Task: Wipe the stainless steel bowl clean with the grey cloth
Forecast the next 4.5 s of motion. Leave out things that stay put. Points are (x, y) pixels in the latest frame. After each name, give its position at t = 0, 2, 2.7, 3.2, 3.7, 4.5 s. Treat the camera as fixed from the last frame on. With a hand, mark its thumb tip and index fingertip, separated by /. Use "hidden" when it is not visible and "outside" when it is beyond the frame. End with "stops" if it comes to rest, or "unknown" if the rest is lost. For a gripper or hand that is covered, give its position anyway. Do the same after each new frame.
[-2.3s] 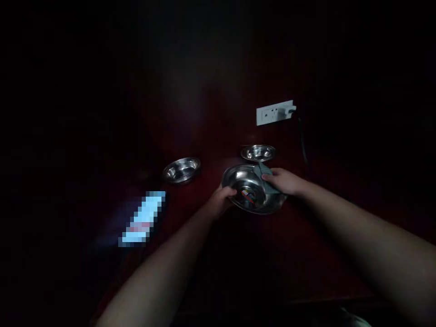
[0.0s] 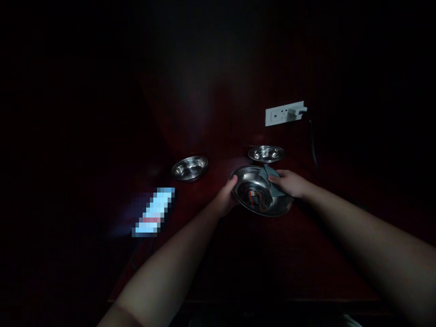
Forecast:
large stainless steel bowl: (262, 191) (256, 201) (244, 187) (259, 196) (257, 186) (253, 183)
grey cloth: (274, 181) (282, 200) (270, 189) (263, 181) (271, 180) (280, 183)
left hand: (237, 175)/(247, 174) (228, 190)/(244, 196) (233, 187)/(234, 181) (236, 179)/(246, 190) (233, 178)/(244, 175) (234, 181)/(245, 180)
right hand: (268, 178)/(267, 181) (269, 192)/(267, 193) unknown

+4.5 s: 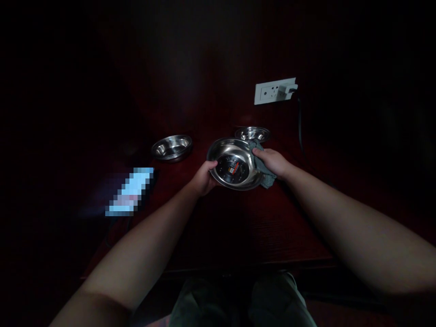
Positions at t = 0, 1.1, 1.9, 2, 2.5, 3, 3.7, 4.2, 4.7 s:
large stainless steel bowl: (236, 164) (238, 168) (236, 165) (237, 164) (238, 161) (242, 161) (241, 161) (239, 164) (248, 159)
grey cloth: (262, 164) (260, 158) (260, 155) (261, 152) (261, 147) (267, 145) (264, 145) (262, 143) (262, 148)
left hand: (217, 161)/(228, 161) (216, 164)/(230, 165) (214, 162)/(227, 162) (216, 162)/(227, 162) (228, 166)/(222, 149) (225, 171)/(230, 162) (226, 163)/(220, 146) (248, 192)/(255, 186) (237, 177)/(243, 184)
right hand: (253, 150)/(250, 158) (254, 151)/(249, 154) (258, 149)/(252, 153) (259, 147)/(252, 151) (258, 147)/(254, 145) (265, 142)/(257, 143) (261, 144)/(257, 144) (261, 142)/(257, 143) (259, 141)/(253, 146)

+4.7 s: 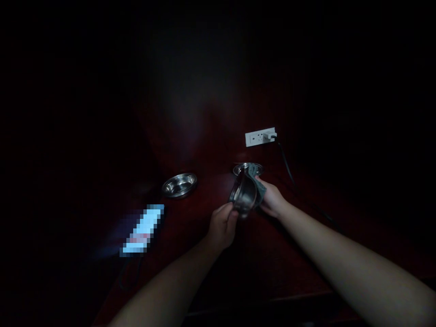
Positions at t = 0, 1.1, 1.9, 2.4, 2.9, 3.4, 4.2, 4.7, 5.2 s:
large stainless steel bowl: (245, 193) (233, 198) (238, 205) (237, 204) (239, 207) (243, 215) (241, 212) (242, 216) (243, 213)
grey cloth: (256, 183) (243, 187) (244, 189) (244, 188) (245, 190) stops
left hand: (236, 210)/(243, 217) (214, 191)/(222, 190) (218, 190)/(229, 190) (216, 191)/(222, 190) unknown
right hand: (253, 177)/(248, 181) (244, 188)/(241, 179) (242, 188)/(239, 185) (242, 187)/(245, 186) (244, 189)/(245, 188) (244, 191)/(246, 191) (243, 192)/(245, 189) (243, 194)/(244, 191) (244, 191)/(245, 187)

